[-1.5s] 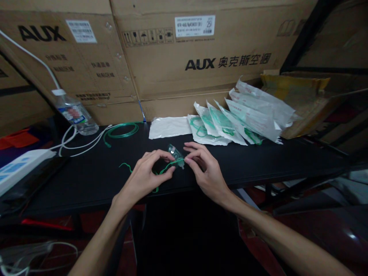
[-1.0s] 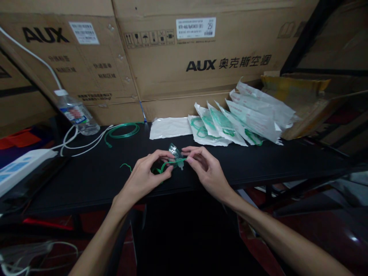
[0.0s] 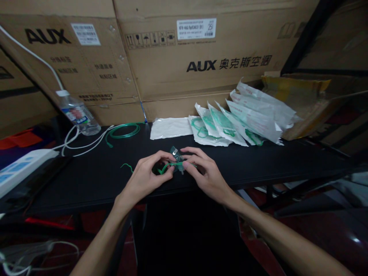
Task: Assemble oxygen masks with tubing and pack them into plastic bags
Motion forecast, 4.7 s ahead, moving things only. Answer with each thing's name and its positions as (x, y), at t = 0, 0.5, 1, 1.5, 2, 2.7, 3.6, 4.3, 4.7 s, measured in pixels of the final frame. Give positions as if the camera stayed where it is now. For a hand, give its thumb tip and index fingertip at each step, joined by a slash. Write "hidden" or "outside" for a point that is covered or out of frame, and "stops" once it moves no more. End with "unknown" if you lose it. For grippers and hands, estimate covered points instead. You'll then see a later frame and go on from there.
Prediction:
clear oxygen mask: (177, 158) (181, 158) (179, 157) (181, 158) (182, 155) (180, 159) (181, 162) (181, 166) (180, 170)
green elastic strap: (165, 168) (168, 171) (158, 173) (156, 174) (166, 200) (167, 202) (174, 205) (169, 206) (162, 204)
left hand: (172, 167)/(174, 162) (174, 170)/(179, 164) (141, 154)/(140, 153) (130, 162)/(127, 165) (161, 155)/(163, 154) (168, 159)/(169, 156) (171, 163)/(173, 161) (168, 162)/(172, 159) (167, 165)/(174, 155)
right hand: (185, 164)/(181, 171) (188, 155)/(184, 152) (179, 164)/(178, 154) (181, 164)/(178, 152) (186, 162)/(183, 149) (186, 167)/(182, 153) (186, 167)/(178, 155) (183, 174)/(176, 159) (180, 179)/(173, 162)

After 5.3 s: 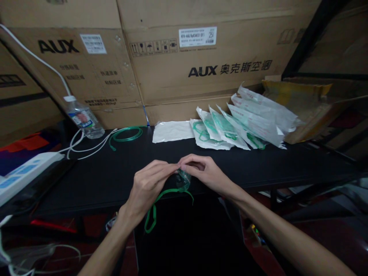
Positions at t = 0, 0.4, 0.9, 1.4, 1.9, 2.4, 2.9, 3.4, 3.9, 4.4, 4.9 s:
clear oxygen mask: (183, 179) (177, 163) (175, 161) (172, 158) (178, 151) (189, 147) (190, 156) (183, 157) (184, 157) (191, 154) (192, 156)
green elastic strap: (154, 209) (156, 183) (165, 154) (163, 153) (168, 153) (170, 157) (162, 162) (173, 166) (171, 167) (170, 166) (172, 170)
coiled green tubing: (126, 136) (126, 136) (126, 136) (126, 136) (126, 136) (126, 136) (126, 136) (126, 136) (126, 136) (125, 136) (143, 162)
left hand: (172, 173)/(182, 168) (172, 156)/(179, 150) (177, 157)/(178, 153) (172, 156)/(172, 151) (175, 159)/(174, 150) (168, 163)/(169, 158) (151, 172)/(153, 164) (190, 173)/(183, 147) (183, 171)/(180, 149) (137, 141)/(139, 138) (133, 146)/(134, 141)
right hand: (181, 168)/(178, 168) (178, 151)/(176, 152) (177, 153)/(175, 155) (197, 149)/(196, 152) (177, 151)/(175, 151) (191, 152)/(191, 142) (193, 160)/(188, 149) (186, 160)/(183, 151) (179, 164)/(180, 153) (188, 160)/(186, 156) (188, 163)/(188, 161)

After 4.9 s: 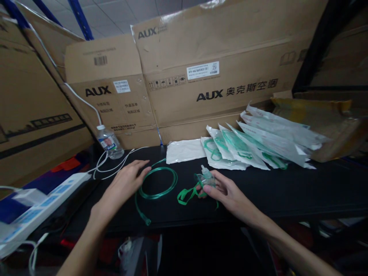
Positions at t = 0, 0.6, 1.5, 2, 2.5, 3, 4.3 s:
clear oxygen mask: (206, 179) (149, 250) (175, 215) (176, 216) (177, 216) (177, 215) (199, 187)
green elastic strap: (187, 195) (164, 248) (169, 232) (169, 232) (169, 232) (170, 232) (196, 222)
coiled green tubing: (158, 182) (160, 180) (159, 185) (159, 186) (159, 184) (159, 184) (164, 187)
left hand: (150, 168)/(150, 162) (154, 171)/(155, 166) (156, 174)/(157, 169) (157, 172)/(157, 170) (159, 164)/(158, 160) (161, 168)/(159, 164) (179, 185)/(182, 185)
right hand: (203, 188)/(202, 184) outside/(151, 253) (178, 226)/(175, 218) (180, 229)/(173, 216) (182, 228)/(174, 218) (180, 229)/(175, 218) (190, 192)/(195, 191)

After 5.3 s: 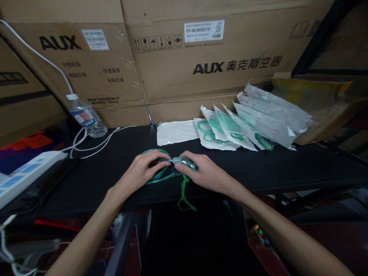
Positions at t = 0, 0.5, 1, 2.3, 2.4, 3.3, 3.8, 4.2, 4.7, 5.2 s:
clear oxygen mask: (185, 164) (183, 162) (179, 162) (182, 161) (182, 161) (181, 160) (181, 160) (182, 160) (185, 159) (193, 179)
green elastic strap: (185, 195) (189, 196) (189, 192) (185, 193) (184, 193) (182, 191) (186, 191) (181, 192) (184, 186) (184, 199)
coiled green tubing: (157, 166) (155, 166) (153, 166) (156, 165) (156, 166) (159, 167) (161, 168) (160, 169) (158, 162) (154, 158)
left hand: (168, 165)/(170, 162) (167, 164)/(173, 161) (169, 163)/(171, 162) (169, 161)/(170, 161) (169, 161)/(170, 161) (167, 156)/(166, 165) (169, 158)/(169, 160) (169, 158)/(170, 157) (161, 178)/(158, 176) (161, 169)/(159, 173)
right hand: (177, 165)/(179, 167) (178, 166)/(175, 163) (175, 165)/(174, 162) (176, 161)/(173, 161) (176, 162)/(173, 161) (175, 160)/(172, 160) (174, 159)/(171, 159) (174, 157)/(172, 161) (180, 149)/(179, 155) (168, 168)/(182, 166)

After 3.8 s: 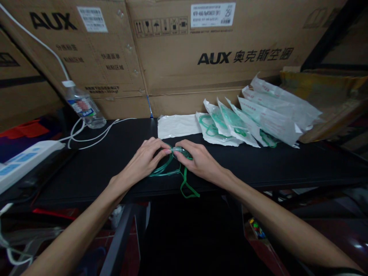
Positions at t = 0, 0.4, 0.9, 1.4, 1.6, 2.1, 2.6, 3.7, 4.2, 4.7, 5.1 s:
clear oxygen mask: (182, 153) (184, 154) (187, 153) (195, 173) (185, 174) (190, 182) (196, 176) (190, 159) (203, 160) (206, 157) (208, 160)
green elastic strap: (187, 185) (182, 186) (185, 180) (185, 193) (171, 191) (181, 194) (193, 192) (179, 181) (194, 183) (196, 179) (194, 184)
coiled green tubing: (162, 161) (161, 162) (159, 155) (155, 151) (155, 146) (166, 153) (160, 168) (172, 141) (192, 140) (197, 139) (194, 143)
white plastic packaging bag: (179, 126) (179, 126) (179, 126) (179, 126) (179, 126) (179, 126) (179, 126) (179, 126) (180, 124) (188, 146) (182, 148)
left hand: (170, 151)/(170, 153) (171, 151)/(171, 150) (161, 171)/(159, 170) (161, 162)/(159, 166) (164, 156)/(164, 158) (163, 149)/(159, 139) (160, 154)/(153, 165) (165, 132)/(165, 139) (164, 136)/(166, 135) (182, 155)/(184, 155) (174, 175)/(178, 163)
right hand: (175, 153)/(172, 153) (176, 151)/(174, 154) (182, 142)/(180, 149) (169, 161)/(184, 159) (166, 152)/(173, 159) (173, 149)/(171, 155) (175, 156)/(168, 158) (178, 143)/(185, 138) (199, 142)/(201, 141) (206, 139)/(209, 140) (205, 143)/(206, 138)

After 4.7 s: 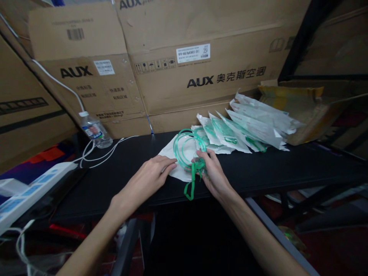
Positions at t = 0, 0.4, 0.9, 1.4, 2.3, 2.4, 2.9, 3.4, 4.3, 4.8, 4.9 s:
clear oxygen mask: (198, 166) (199, 168) (207, 170) (204, 170) (200, 180) (200, 179) (202, 170) (203, 168) (194, 168) (191, 167) (189, 167)
green elastic strap: (191, 186) (189, 191) (202, 189) (201, 189) (206, 212) (207, 212) (204, 203) (201, 198) (192, 193) (187, 194) (187, 193)
coiled green tubing: (189, 150) (186, 155) (193, 154) (186, 155) (182, 197) (183, 196) (188, 181) (190, 176) (185, 175) (183, 173) (181, 173)
white plastic packaging bag: (182, 157) (177, 160) (176, 161) (176, 163) (171, 154) (171, 154) (154, 155) (154, 160) (149, 165) (153, 160) (155, 156)
left hand: (177, 166)/(180, 165) (172, 184)/(176, 173) (168, 184)/(173, 177) (169, 178)/(174, 173) (168, 166)/(171, 163) (167, 165)/(170, 161) (168, 165)/(171, 164) (175, 172)/(177, 170) (177, 171)/(174, 160) (176, 166)/(177, 163) (180, 168)/(181, 165)
right hand: (197, 150)/(200, 150) (195, 154)/(197, 149) (200, 154)/(196, 151) (195, 153)/(190, 150) (188, 188)/(179, 171) (188, 186)/(179, 171) (192, 173)/(189, 167) (192, 167)/(195, 165) (189, 169)/(185, 160) stops

